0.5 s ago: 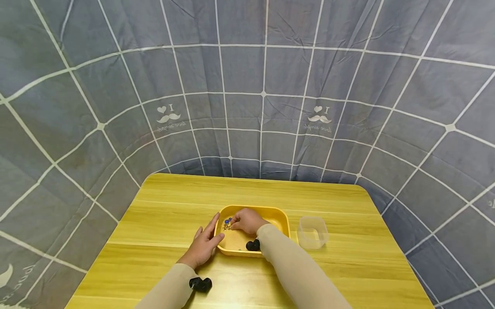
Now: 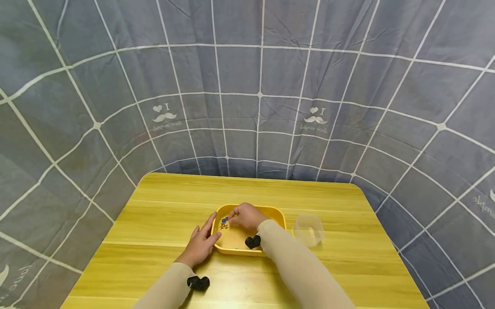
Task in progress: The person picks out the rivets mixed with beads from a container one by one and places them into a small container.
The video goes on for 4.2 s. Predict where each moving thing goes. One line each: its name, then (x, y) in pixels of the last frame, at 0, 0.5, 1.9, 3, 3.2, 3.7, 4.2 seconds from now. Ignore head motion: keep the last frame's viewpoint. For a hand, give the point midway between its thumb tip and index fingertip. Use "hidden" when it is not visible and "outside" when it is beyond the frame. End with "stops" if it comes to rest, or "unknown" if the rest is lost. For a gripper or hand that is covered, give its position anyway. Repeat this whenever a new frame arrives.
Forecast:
small metal rivet: (229, 221) (239, 214) (275, 202) (301, 210) (305, 211) (314, 211) (318, 211)
right hand: (226, 224) (235, 217) (271, 204) (299, 210) (302, 211) (311, 211) (317, 211)

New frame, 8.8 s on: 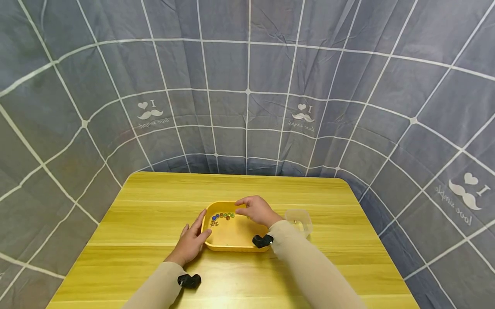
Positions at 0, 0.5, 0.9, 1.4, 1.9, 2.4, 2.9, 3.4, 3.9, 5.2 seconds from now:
right hand: (232, 209) (223, 208) (217, 207) (210, 211) (206, 214) (207, 215) (209, 215) (210, 217) (210, 216) (208, 220)

